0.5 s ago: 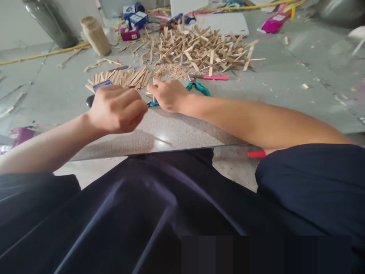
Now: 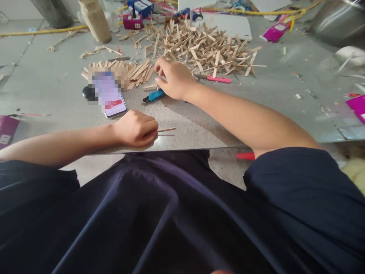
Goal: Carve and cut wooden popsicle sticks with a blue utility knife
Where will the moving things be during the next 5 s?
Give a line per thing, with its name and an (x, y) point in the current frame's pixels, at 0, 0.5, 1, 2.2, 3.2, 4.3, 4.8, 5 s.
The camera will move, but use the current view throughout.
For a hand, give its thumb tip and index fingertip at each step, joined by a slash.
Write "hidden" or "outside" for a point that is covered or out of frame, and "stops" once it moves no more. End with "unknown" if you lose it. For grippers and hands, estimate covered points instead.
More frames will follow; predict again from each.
blue utility knife: (156, 95) (161, 94) (166, 64) (205, 88) (194, 102) (194, 113) (194, 116) (195, 118)
wooden popsicle stick: (165, 130) (166, 124) (161, 121) hidden (160, 129) stops
left hand: (154, 131)/(150, 135) (154, 127)/(152, 129) (152, 126)/(154, 121) (162, 141)/(165, 116) (161, 144)/(169, 117) (161, 145)/(170, 119) stops
right hand: (157, 81)/(154, 78) (162, 96)/(166, 92) (172, 65)/(173, 64) (194, 85)/(192, 91) (173, 125)/(172, 116) (167, 131)/(163, 120) stops

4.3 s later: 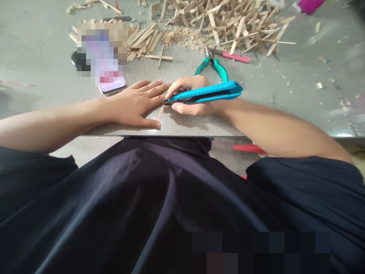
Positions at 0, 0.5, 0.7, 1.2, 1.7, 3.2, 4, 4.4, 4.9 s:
blue utility knife: (204, 94) (203, 97) (203, 99) (202, 105) (204, 100) (202, 102) (203, 101) (210, 97) (207, 99)

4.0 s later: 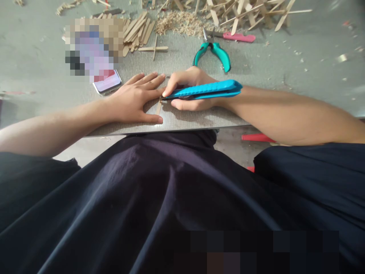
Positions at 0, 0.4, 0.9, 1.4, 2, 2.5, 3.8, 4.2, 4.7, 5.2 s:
blue utility knife: (202, 91) (209, 86) (206, 89) (205, 91) (208, 89) (205, 92) (200, 99) (198, 100) (198, 100) (197, 103)
left hand: (163, 122)/(173, 93) (162, 120)/(172, 90) (163, 122)/(173, 93) (161, 121)/(173, 93) (163, 122)/(174, 93) (165, 124)/(172, 93) (159, 106)/(160, 102) (157, 108)/(157, 103) (153, 106)/(153, 105) (155, 107)/(153, 110)
right hand: (171, 107)/(164, 98) (174, 104)/(169, 98) (172, 105)/(167, 95) (171, 105)/(167, 99) (174, 105)/(169, 95) (173, 106)/(167, 98) (168, 111)/(164, 104) (168, 114)/(162, 105) stops

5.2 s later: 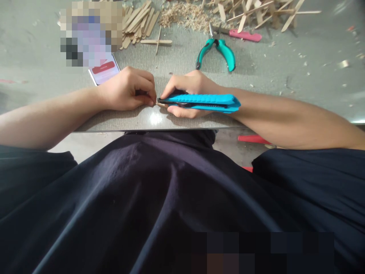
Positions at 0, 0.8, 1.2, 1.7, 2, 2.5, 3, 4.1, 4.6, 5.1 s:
blue utility knife: (200, 102) (201, 104) (204, 104) (206, 104) (206, 107) (203, 106) (202, 118) (204, 113) (206, 113) (211, 104)
left hand: (156, 104)/(153, 107) (157, 105)/(151, 107) (157, 102)/(151, 107) (155, 103)/(150, 107) (157, 104)/(153, 106) (154, 96)/(156, 97) (162, 126)/(163, 103) (164, 123)/(177, 91) stops
right hand: (168, 113)/(162, 103) (170, 113)/(165, 102) (173, 113)/(166, 103) (174, 112)/(167, 103) (173, 116)/(167, 106) (171, 116)/(163, 107) (172, 116)/(166, 118) (173, 114)/(164, 111) (176, 114)/(166, 112) (178, 111)/(170, 106)

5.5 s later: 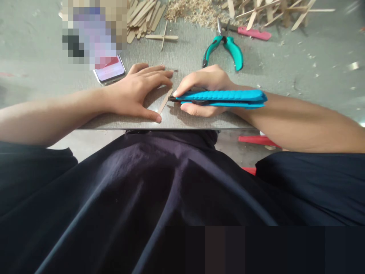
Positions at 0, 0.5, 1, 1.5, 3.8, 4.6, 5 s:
blue utility knife: (218, 97) (222, 94) (217, 102) (216, 103) (213, 115) (217, 113) (218, 103)
wooden popsicle stick: (165, 101) (161, 118) (167, 114) (168, 114) (169, 115) (171, 112) (168, 109)
left hand: (166, 115)/(174, 87) (159, 104)/(167, 107) (164, 106)/(161, 110) (161, 105)/(161, 108) (165, 107)/(165, 98) (164, 107)/(158, 104) (162, 113)/(155, 110)
right hand: (181, 109)/(174, 99) (182, 107)/(175, 100) (177, 116)/(172, 110) (177, 116)/(173, 110) (172, 124)/(169, 112) (175, 123)/(173, 110) (180, 116)/(173, 107)

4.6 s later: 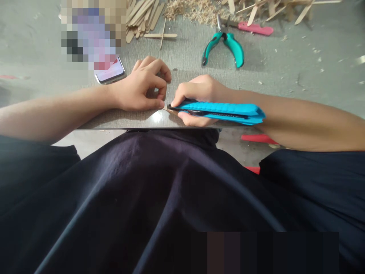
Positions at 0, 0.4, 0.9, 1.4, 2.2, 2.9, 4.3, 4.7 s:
blue utility knife: (217, 111) (218, 101) (219, 90) (219, 85) (216, 87) (216, 86) (216, 84) (216, 83)
wooden popsicle stick: (171, 111) (168, 108) (167, 107) stops
left hand: (163, 106)/(157, 104) (161, 112)/(155, 109) (160, 113)/(173, 104) (160, 119)/(171, 112) (162, 119)/(173, 112) (161, 121)/(170, 112) stops
right hand: (175, 122)/(172, 109) (180, 114)/(173, 106) (179, 109)/(170, 105) (177, 113)/(166, 102) (176, 112)/(164, 102) (177, 112)/(165, 102) (178, 109)/(166, 103) (178, 109)/(166, 103)

